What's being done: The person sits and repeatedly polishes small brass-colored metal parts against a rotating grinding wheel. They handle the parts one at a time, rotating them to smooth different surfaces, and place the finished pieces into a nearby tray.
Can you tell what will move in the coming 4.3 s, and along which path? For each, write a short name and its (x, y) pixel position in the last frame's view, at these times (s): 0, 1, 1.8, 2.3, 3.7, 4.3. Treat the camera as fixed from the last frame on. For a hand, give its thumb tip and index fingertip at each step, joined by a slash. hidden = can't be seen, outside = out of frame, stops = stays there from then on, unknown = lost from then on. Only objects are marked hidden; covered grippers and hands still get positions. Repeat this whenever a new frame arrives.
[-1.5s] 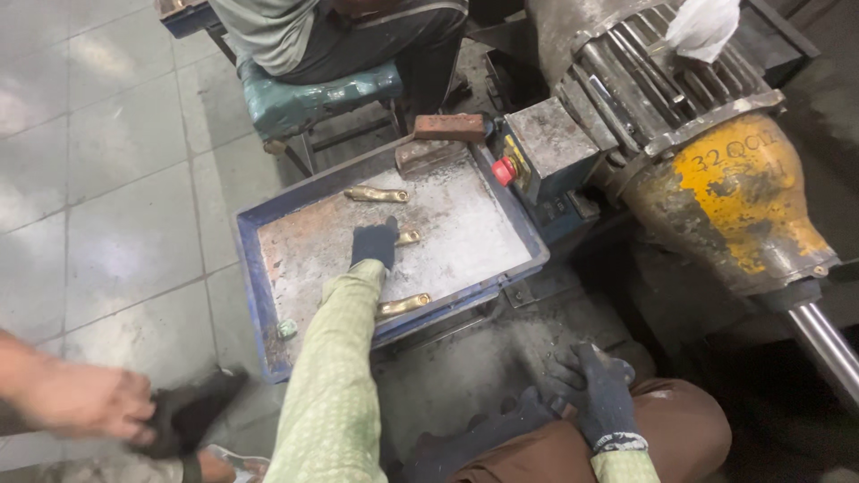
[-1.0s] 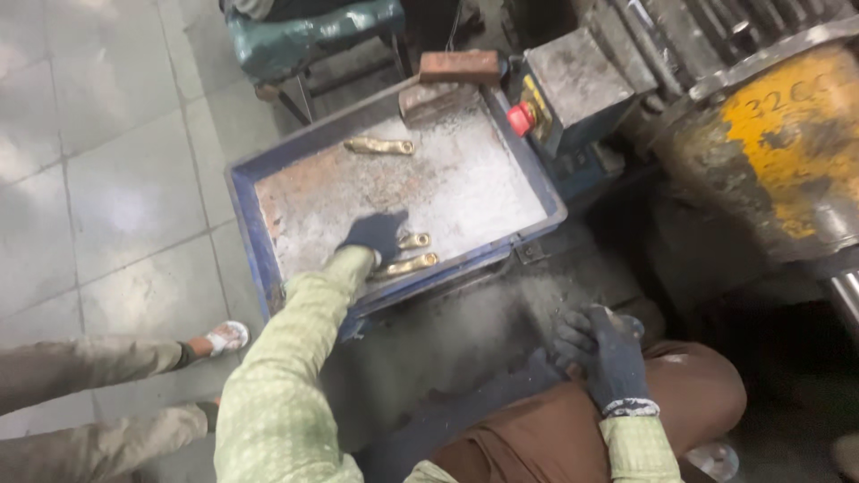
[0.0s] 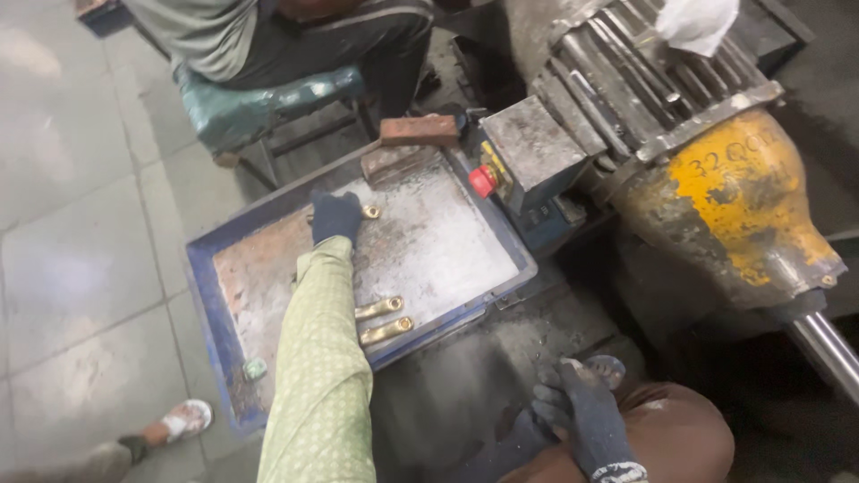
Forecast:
brass lever handle: (352, 212) (382, 276) (383, 247) (391, 264) (374, 238) (374, 238)
left hand: (348, 208)/(349, 207) (456, 271)/(449, 249) (358, 301)/(345, 291) (396, 284)/(386, 248) outside outside
right hand: (566, 368)/(552, 371) (582, 370)/(572, 356) (582, 336)/(573, 336) (582, 343)/(574, 344) outside outside

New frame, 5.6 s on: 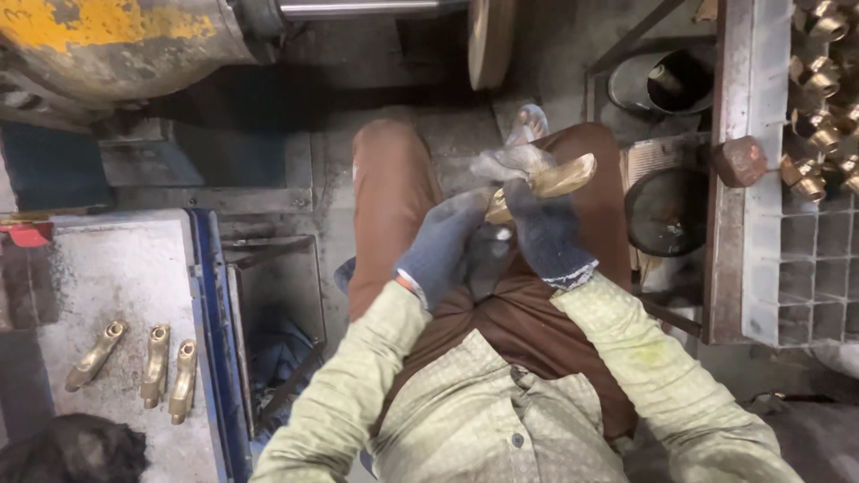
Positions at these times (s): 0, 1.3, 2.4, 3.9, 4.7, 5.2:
brass lever handle: (544, 185) (465, 96) (514, 112) (515, 103) (513, 124) (507, 112)
left hand: (474, 193)/(490, 191) (447, 56)/(454, 79) (499, 145)/(506, 144) (465, 77)/(482, 99) (495, 96)/(503, 100) (488, 99)/(494, 106)
right hand: (520, 181)/(509, 162) (472, 139)/(469, 152) (554, 48)/(566, 27) (551, 114)/(558, 113) (517, 152)/(515, 140) (500, 119)/(505, 118)

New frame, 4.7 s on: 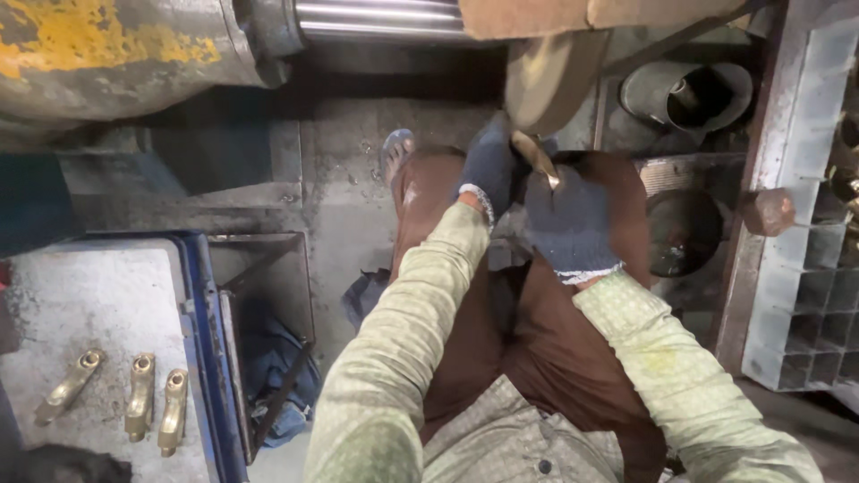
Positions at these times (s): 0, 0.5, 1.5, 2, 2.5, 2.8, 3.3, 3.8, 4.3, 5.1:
brass lever handle: (536, 158) (527, 139) (531, 185) (520, 160) (522, 152) (533, 216) (487, 137) (494, 119) (540, 145) (540, 167)
left hand: (518, 125)/(524, 128) (505, 120)/(509, 126) (535, 171)/(523, 157) (509, 142)/(507, 123) (515, 131)/(508, 117) (477, 189)/(483, 164) (448, 130)/(454, 124) (452, 100)/(462, 117) (491, 118)/(497, 123) (516, 130)/(516, 105)
right hand: (540, 190)/(540, 179) (523, 153)/(528, 151) (545, 223)/(525, 230) (521, 209)/(517, 189) (509, 207)/(522, 169) (584, 249)/(589, 225) (536, 142)/(535, 141) (546, 120)/(530, 129) (583, 175)/(573, 155) (531, 208)/(534, 204)

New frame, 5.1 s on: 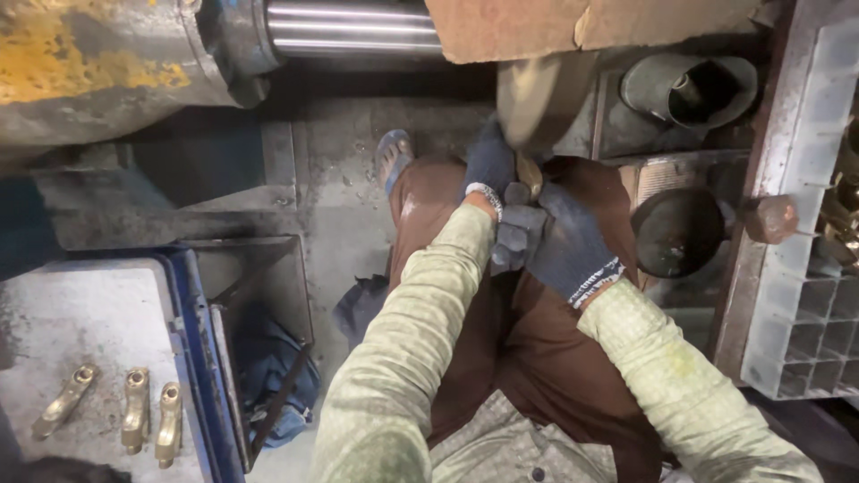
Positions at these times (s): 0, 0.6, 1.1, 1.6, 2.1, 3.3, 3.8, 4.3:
brass lever handle: (529, 174) (526, 167) (512, 191) (516, 170) (509, 137) (528, 179) (523, 165) (506, 166)
left hand: (506, 133)/(506, 107) (500, 129)/(498, 123) (495, 174)/(492, 153) (460, 167)/(471, 174) (463, 122)/(472, 145) (472, 125)/(509, 141) (503, 156)/(495, 132) (464, 106)/(505, 125)
right hand: (516, 222)/(520, 218) (503, 204)/(510, 190) (538, 252)/(518, 241) (566, 157)/(546, 164) (570, 115)/(542, 137) (527, 230)/(516, 236) (525, 218)/(507, 236) (526, 203)/(513, 221)

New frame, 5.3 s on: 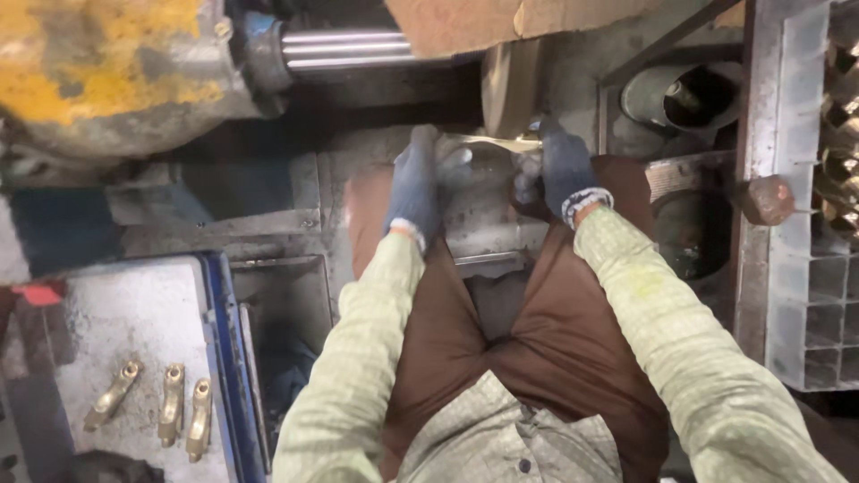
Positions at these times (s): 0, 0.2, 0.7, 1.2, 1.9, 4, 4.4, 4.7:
brass lever handle: (497, 141) (507, 203) (522, 224) (516, 174) (812, 285) hidden hidden hidden
brass lever handle: (200, 417) (200, 417) (200, 417) (200, 417) (200, 417) (200, 417) (181, 392) (164, 414)
left hand: (422, 130)/(443, 129) (424, 144)/(467, 141) (477, 174)/(509, 169) (491, 168)/(493, 152) (480, 194)/(478, 205) (144, 381)/(90, 401) (192, 415)/(143, 418) (177, 434)/(129, 440)
right hand: (542, 138)/(530, 132) (533, 260)/(529, 241) (517, 301)/(512, 286) (511, 216)/(507, 199) (778, 344)/(760, 357) (469, 269)/(475, 254) (457, 258)/(466, 247) (459, 255)/(468, 241)

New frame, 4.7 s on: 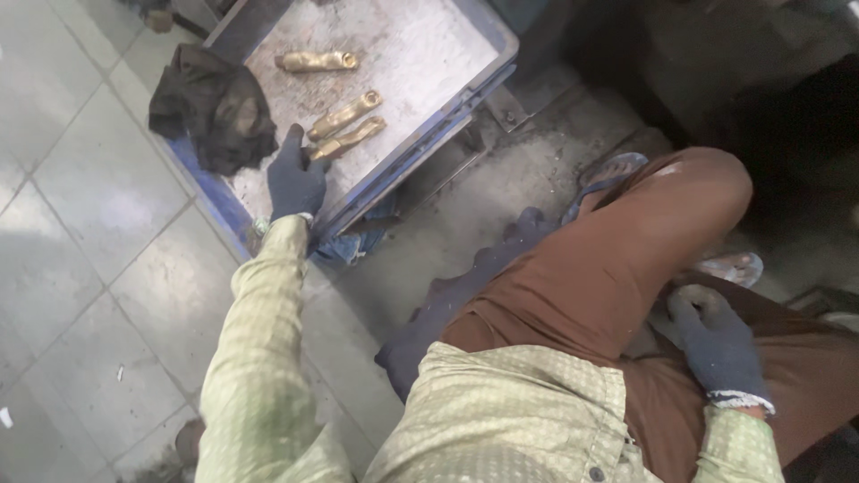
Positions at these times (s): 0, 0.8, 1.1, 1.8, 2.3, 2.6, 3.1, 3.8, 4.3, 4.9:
brass lever handle: (346, 140) (794, 354) (809, 296) (804, 349) (820, 345) (823, 268) (797, 258) (848, 315) (838, 319) (790, 299)
left hand: (326, 160)/(298, 124) (819, 328)/(838, 310) (833, 284)/(833, 301) (807, 284)/(798, 303) (832, 317)/(837, 308) (855, 257)/outside (823, 214)/(779, 228) (816, 290)/(807, 306) (809, 292)/(807, 309) (805, 322)/(811, 330)
right hand: (682, 298)/(684, 295) (760, 338)/(781, 321) (763, 301)/(780, 286) (781, 338)/(781, 329) (784, 359)/(824, 351) (787, 269)/(821, 271) (780, 284)/(777, 274) outside outside (838, 282)/(855, 277)

